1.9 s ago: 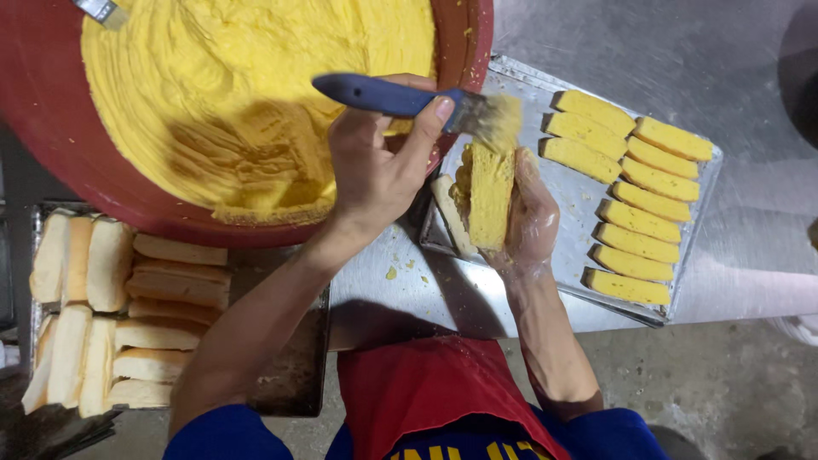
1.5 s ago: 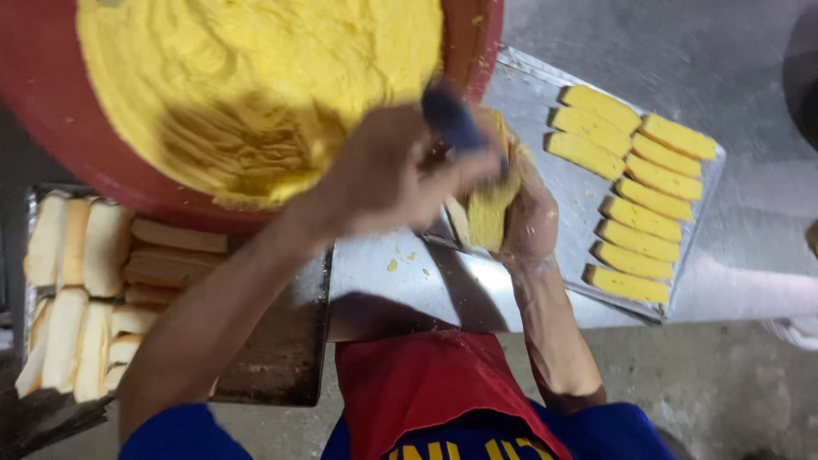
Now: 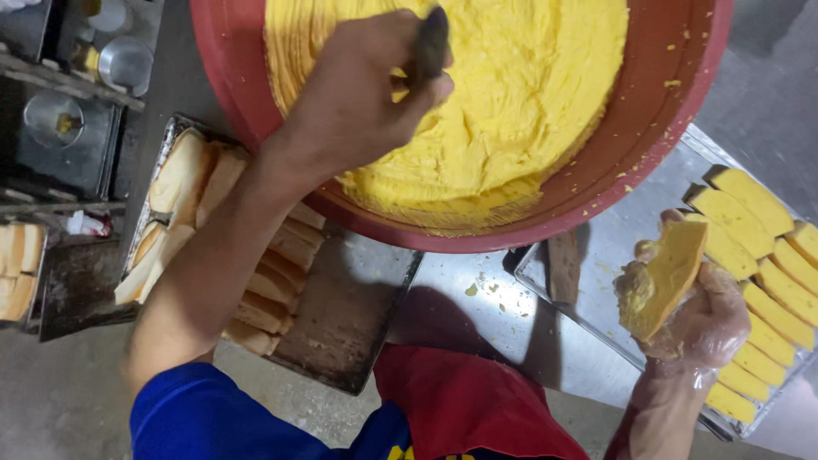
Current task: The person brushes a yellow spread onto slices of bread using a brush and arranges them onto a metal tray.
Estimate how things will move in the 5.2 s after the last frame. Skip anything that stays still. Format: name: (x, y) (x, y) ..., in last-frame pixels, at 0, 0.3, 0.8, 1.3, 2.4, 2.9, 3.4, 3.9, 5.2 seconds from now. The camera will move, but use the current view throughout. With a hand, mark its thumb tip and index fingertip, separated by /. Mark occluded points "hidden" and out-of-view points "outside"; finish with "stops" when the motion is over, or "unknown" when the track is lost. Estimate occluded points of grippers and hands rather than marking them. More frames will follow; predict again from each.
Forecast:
blue-handled brush: (431, 54) (432, 88) (598, 158) (718, 216) (454, 34) (398, 47) (612, 344) (623, 205) (623, 184)
bread slice: (667, 277) (677, 271) (659, 247) (651, 246) (672, 279) (664, 258) (652, 234) (664, 202) (624, 226)
left hand: (448, 74)/(434, 60) (440, 101)/(427, 92) (608, 204)/(625, 181) (759, 229)/(788, 216) (472, 53)/(456, 54) (432, 49)/(422, 40) (630, 345)/(654, 331) (638, 241)/(644, 222) (642, 210)/(650, 205)
right hand: (711, 266)/(671, 229) (720, 256)/(689, 227) (714, 240)/(683, 184) (712, 225)/(665, 198) (737, 261)/(681, 220) (746, 247)/(685, 204) (760, 226)/(701, 169) (725, 191)/(685, 149) (682, 211)/(646, 168)

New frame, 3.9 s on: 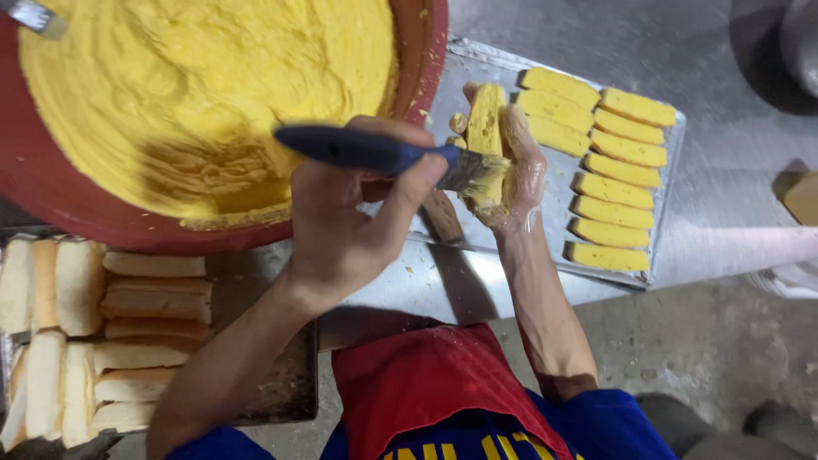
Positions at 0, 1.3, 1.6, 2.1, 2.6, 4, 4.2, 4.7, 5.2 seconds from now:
blue-handled brush: (396, 156) (406, 139) (442, 275) (359, 47) (219, 112) (449, 245) (430, 243) (343, 242) (314, 238)
bread slice: (486, 138) (456, 171) (463, 168) (448, 187) (487, 179) (506, 145) (505, 151) (533, 141) (527, 147)
left hand: (424, 178)/(420, 162) (430, 153)/(435, 146) (455, 243)/(463, 235) (368, 22)/(366, 21) (243, 124)/(215, 122) (472, 256)/(467, 239) (468, 246)/(465, 232) (371, 241)/(363, 220) (344, 232)/(333, 222)
right hand: (520, 108)/(477, 89) (496, 139)/(457, 117) (506, 134)/(465, 107) (497, 173)/(454, 150) (526, 175)/(512, 143) (518, 144)/(506, 114) (514, 146)/(506, 114) (524, 162)/(508, 114) (516, 170)/(535, 110)

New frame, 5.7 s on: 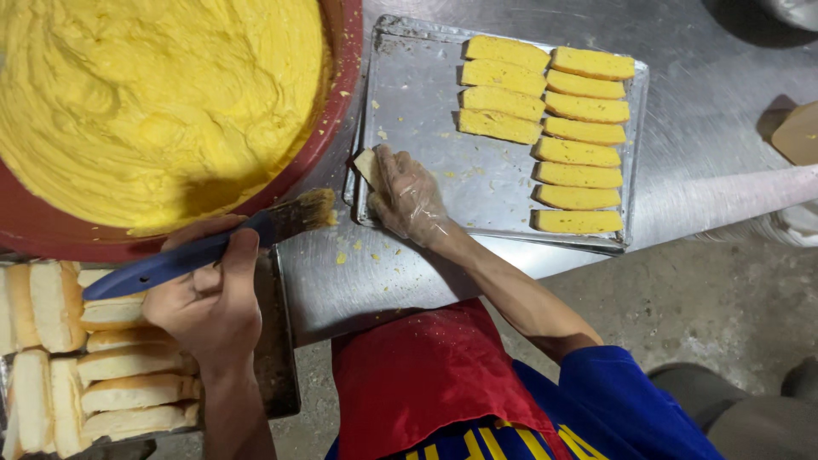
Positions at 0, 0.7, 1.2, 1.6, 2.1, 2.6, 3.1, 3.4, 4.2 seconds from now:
blue-handled brush: (211, 248) (35, 218) (169, 124) (109, 137) (407, 219) (363, 85) (255, 57) (135, 119) (74, 193)
bread slice: (374, 172) (445, 164) (475, 172) (459, 174) (424, 150) (421, 176) (412, 172) (470, 184) (424, 156)
left hand: (246, 231)/(233, 229) (58, 208)/(65, 191) (197, 134)/(180, 135) (133, 130)/(142, 121) (411, 207)/(417, 187) (404, 120)/(404, 105) (257, 49)/(255, 38) (169, 130)/(160, 134) (71, 184)/(79, 172)
right hand: (375, 195)/(384, 144) (513, 155)/(477, 136) (533, 140)/(500, 127) (525, 141)/(484, 134) (470, 125)/(437, 120) (461, 131)/(428, 120) (475, 127)/(424, 123) (534, 152)/(497, 134) (497, 114)/(458, 113)

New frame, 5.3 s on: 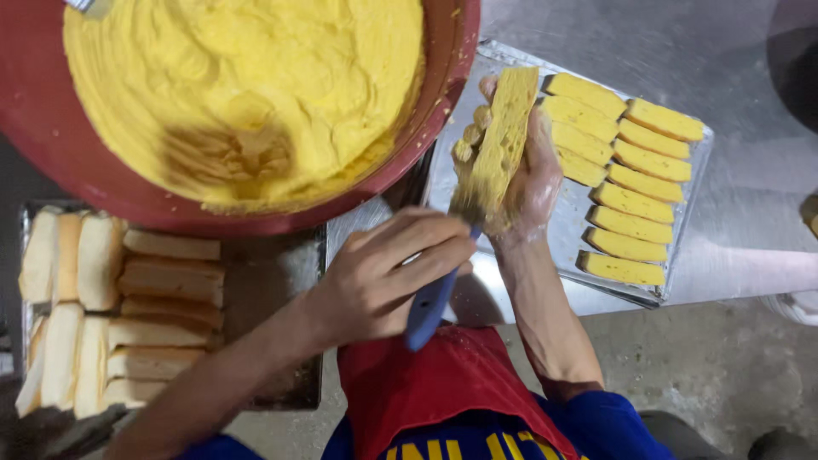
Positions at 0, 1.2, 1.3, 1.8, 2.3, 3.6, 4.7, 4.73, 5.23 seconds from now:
blue-handled brush: (445, 272) (481, 287) (469, 300) (242, 153) (233, 154) (495, 251) (472, 251) (466, 211) (450, 129)
bread slice: (504, 143) (511, 154) (511, 161) (565, 204) (574, 192) (508, 156) (517, 157) (514, 155) (495, 177)
left hand: (470, 249)/(480, 233) (507, 280)/(514, 270) (481, 311)/(485, 279) (277, 175)/(261, 163) (246, 153)/(250, 151) (490, 194)/(523, 200) (505, 256)/(499, 242) (495, 221)/(489, 208) (482, 168)/(479, 159)
right hand: (547, 104)/(494, 88) (552, 121)/(510, 98) (552, 126)/(506, 108) (588, 184)/(544, 175) (616, 174)/(575, 159) (548, 133)/(515, 122) (574, 120)/(539, 85) (569, 122)/(526, 96) (559, 129)/(488, 123)

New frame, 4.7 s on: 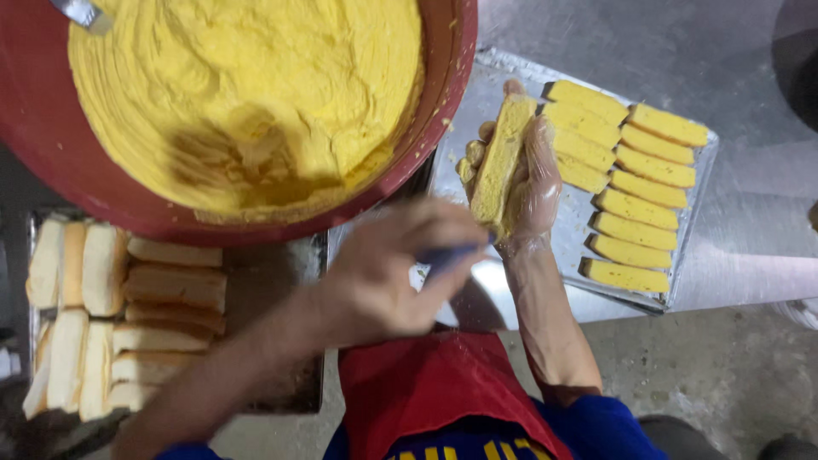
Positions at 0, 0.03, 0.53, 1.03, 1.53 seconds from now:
blue-handled brush: (454, 253) (448, 214) (430, 134) (364, 164) (317, 185)
bread slice: (501, 160) (498, 158) (479, 180) (507, 207) (543, 201)
left hand: (486, 257)/(480, 243) (476, 223)/(471, 211) (462, 171)/(459, 162) unknown
right hand: (554, 123)/(521, 90) (550, 125)/(507, 100) (540, 132)/(472, 127) (529, 187)/(488, 150) (561, 191)/(549, 164)

